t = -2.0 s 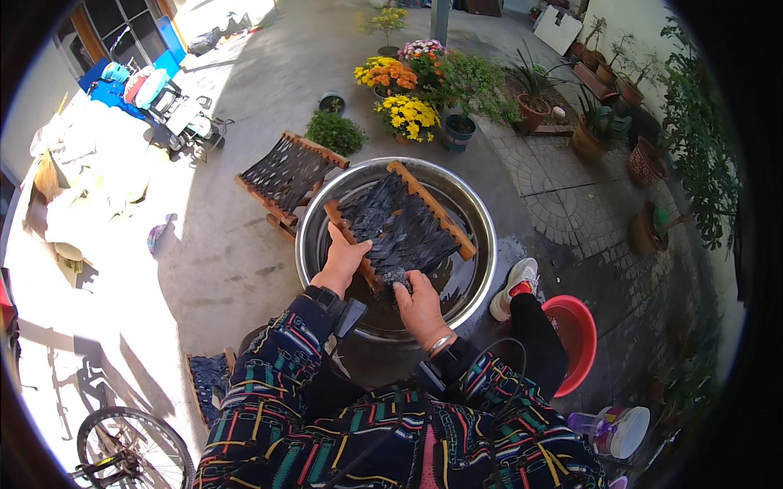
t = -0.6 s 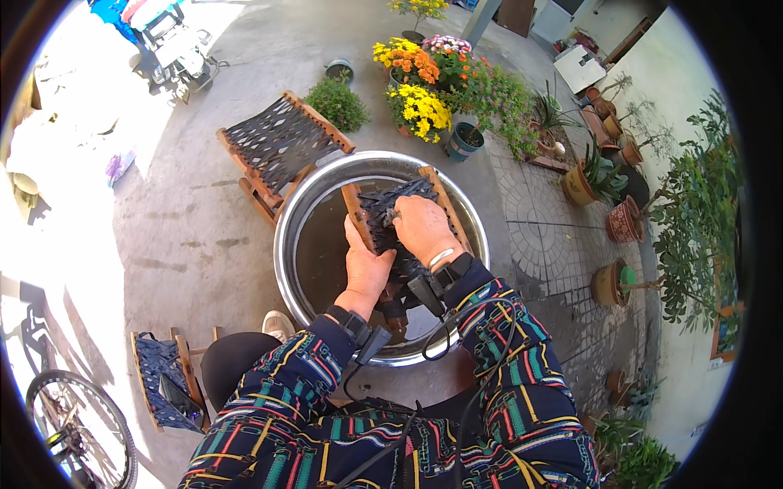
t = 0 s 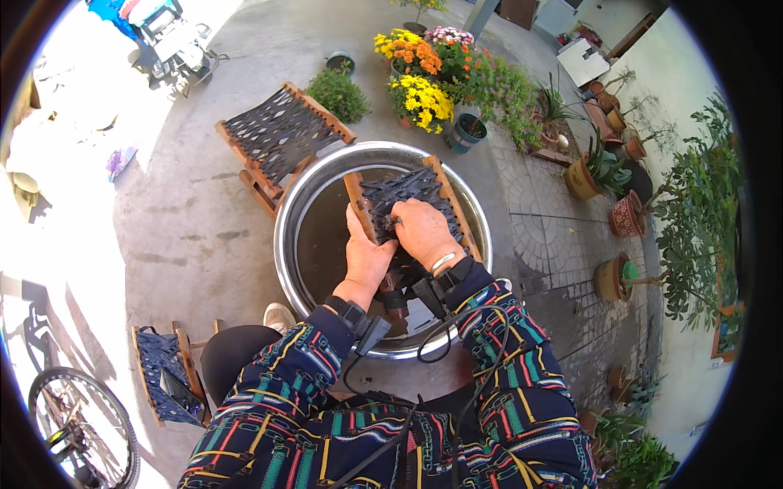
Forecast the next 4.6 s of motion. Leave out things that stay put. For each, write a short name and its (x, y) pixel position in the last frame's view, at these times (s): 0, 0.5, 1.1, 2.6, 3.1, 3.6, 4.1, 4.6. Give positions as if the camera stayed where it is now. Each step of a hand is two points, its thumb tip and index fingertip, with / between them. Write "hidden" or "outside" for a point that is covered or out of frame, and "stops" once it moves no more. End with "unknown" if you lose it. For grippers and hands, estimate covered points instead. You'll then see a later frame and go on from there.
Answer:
steel wool scrubber: (390, 221) (413, 221) (363, 197) (355, 179) (369, 181) (390, 180) (418, 189) (416, 188)
right hand: (399, 221)/(399, 217) (421, 221)/(420, 217) (376, 204)/(373, 197) (368, 181)/(367, 177) (383, 184)/(382, 179) (396, 178)/(393, 179) (422, 189)/(422, 188) (420, 188)/(418, 184)

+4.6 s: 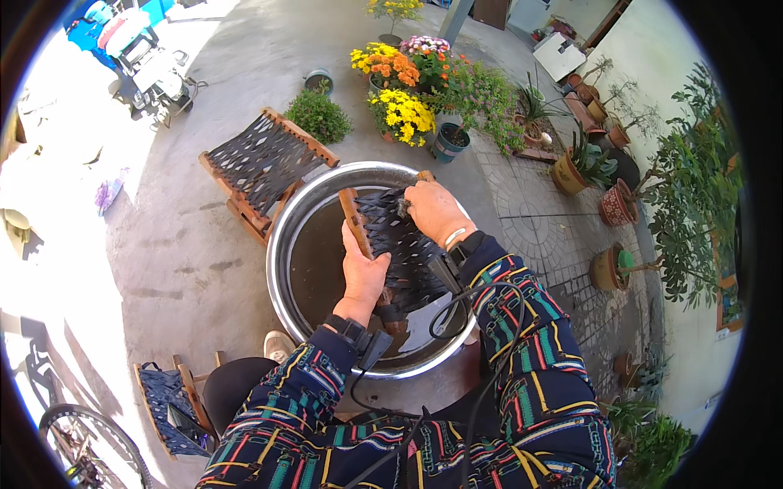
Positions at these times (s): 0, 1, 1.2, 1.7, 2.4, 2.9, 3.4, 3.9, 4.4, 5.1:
steel wool scrubber: (404, 207) (376, 236) (404, 218) (379, 237) (424, 232) (412, 240) (377, 260) (403, 268) (414, 270) (405, 290)
left hand: (387, 251)/(345, 213) (387, 252)/(344, 214) (386, 255)/(343, 216) (389, 254)/(349, 218) (363, 238)/(346, 219) (362, 236)/(344, 216) stops
right hand: (407, 206)/(405, 202) (389, 231)/(384, 225) (403, 221)/(400, 216) (392, 239)/(387, 232) (432, 232)/(429, 224) (420, 245)/(418, 240) (395, 263)/(394, 258) (412, 271)/(407, 266) (420, 271)/(415, 264) (411, 298)/(408, 292)

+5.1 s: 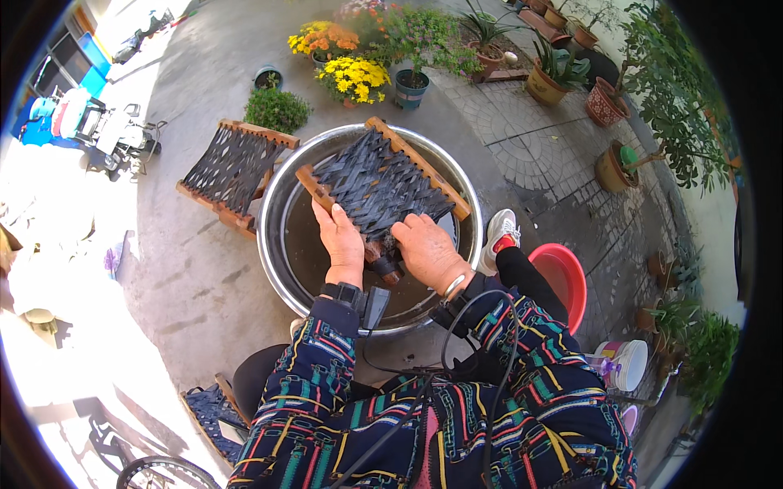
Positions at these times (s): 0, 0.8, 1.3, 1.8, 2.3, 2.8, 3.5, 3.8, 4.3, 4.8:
steel wool scrubber: (395, 240) (409, 249) (375, 264) (374, 264) (408, 249) (422, 245) (395, 249) (406, 240) (423, 234) (407, 251)
left hand: (335, 204)/(317, 190) (333, 201)/(313, 189) (337, 202)/(313, 192) (339, 199)/(313, 189) (355, 222)/(373, 227) (361, 237)/(364, 246) (359, 226)/(371, 242) (362, 223)/(372, 242) (375, 222)/(371, 236) (375, 220)/(372, 233)
right hand: (404, 246)/(399, 240) (414, 256)/(416, 248) (387, 269)/(385, 260) (383, 267)/(383, 260) (409, 257)/(415, 245) (421, 251)/(427, 241) (395, 257)/(402, 246) (406, 245)/(415, 239) (412, 242)/(423, 238) (408, 255)/(417, 247)

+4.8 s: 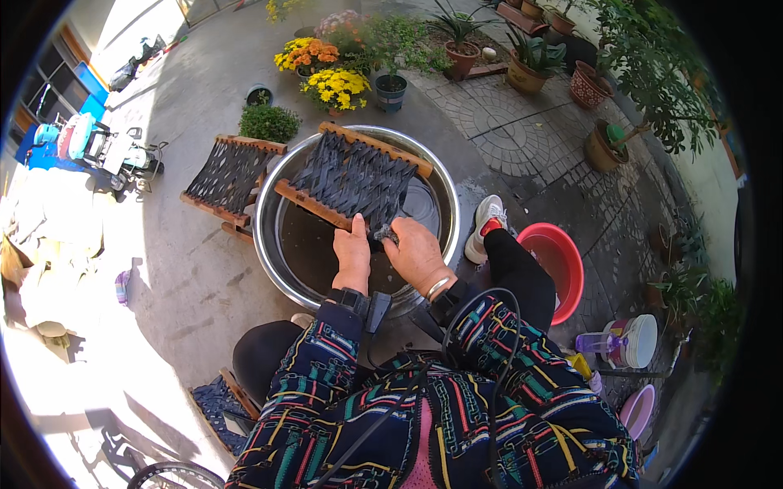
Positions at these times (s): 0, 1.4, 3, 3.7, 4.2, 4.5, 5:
wooden folding stool with dark woven seat: (355, 180) (355, 177) (356, 178) (357, 183) (343, 179) (362, 193) (350, 195)
steel wool scrubber: (385, 233) (366, 229) (380, 222) (384, 263) (419, 198) (426, 212) (372, 265)
left hand: (356, 210)/(356, 224) (353, 211)/(357, 218) (355, 211)/(358, 225) (303, 184)/(287, 171) (325, 234)/(307, 244) (368, 258)/(359, 253) (303, 209)/(293, 223)
right hand: (387, 237)/(395, 230) (368, 233)/(374, 230) (383, 227)/(388, 222) (381, 264)/(386, 257) (417, 192)/(421, 192) (422, 209)/(424, 209) (368, 268)/(368, 263)

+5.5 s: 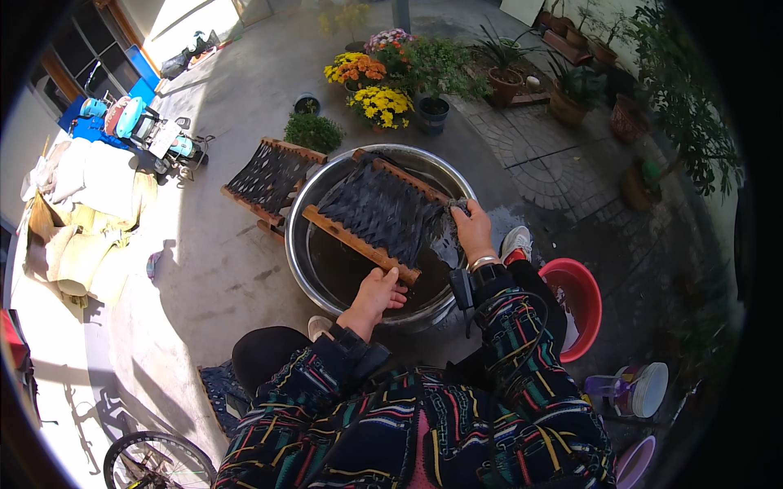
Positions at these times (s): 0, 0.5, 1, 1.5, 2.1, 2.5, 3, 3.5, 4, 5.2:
steel wool scrubber: (460, 208) (400, 249) (411, 236) (410, 217) (410, 232) (410, 227) (436, 210) (404, 235) stops
left hand: (393, 267)/(392, 274) (376, 233)/(365, 210) (374, 236)/(367, 210) (371, 228)/(370, 217) (370, 232)/(369, 216) (368, 227)/(370, 211) stops
right hand: (451, 208)/(456, 206) (401, 254)/(405, 248) (408, 237)/(414, 233) (412, 226)/(417, 223) (411, 236)/(419, 232) (411, 233)/(417, 227) (429, 214)/(435, 205) (402, 241)/(399, 228) (401, 242)/(401, 234) (406, 241)/(408, 232)

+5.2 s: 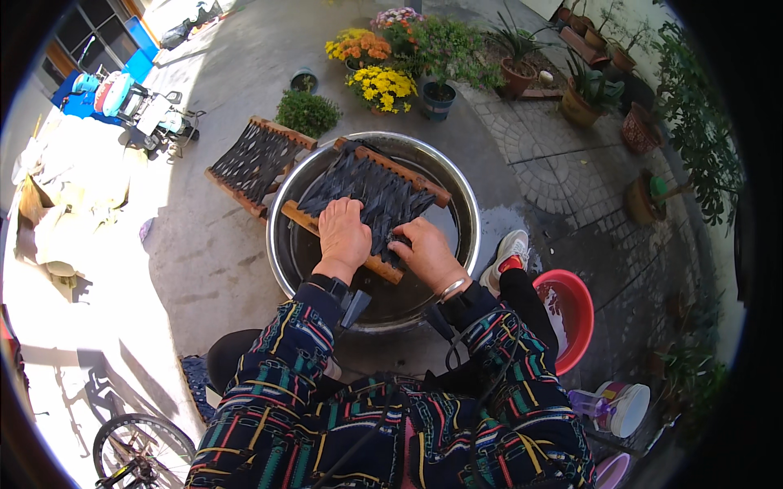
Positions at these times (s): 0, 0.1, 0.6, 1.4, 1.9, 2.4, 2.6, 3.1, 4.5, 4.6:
steel wool scrubber: (399, 241) (392, 253) (398, 247) (399, 251) (380, 240) (386, 227) (405, 210) (405, 199) (401, 206) (401, 188)
right hand: (395, 245)/(397, 235) (393, 256)/(394, 247) (396, 246)/(398, 241) (396, 246)/(401, 242) (389, 238)/(392, 233) (391, 228)/(391, 229) (406, 210)/(409, 209) (401, 203)/(402, 202) (397, 213)/(406, 210) (393, 194)/(403, 193)

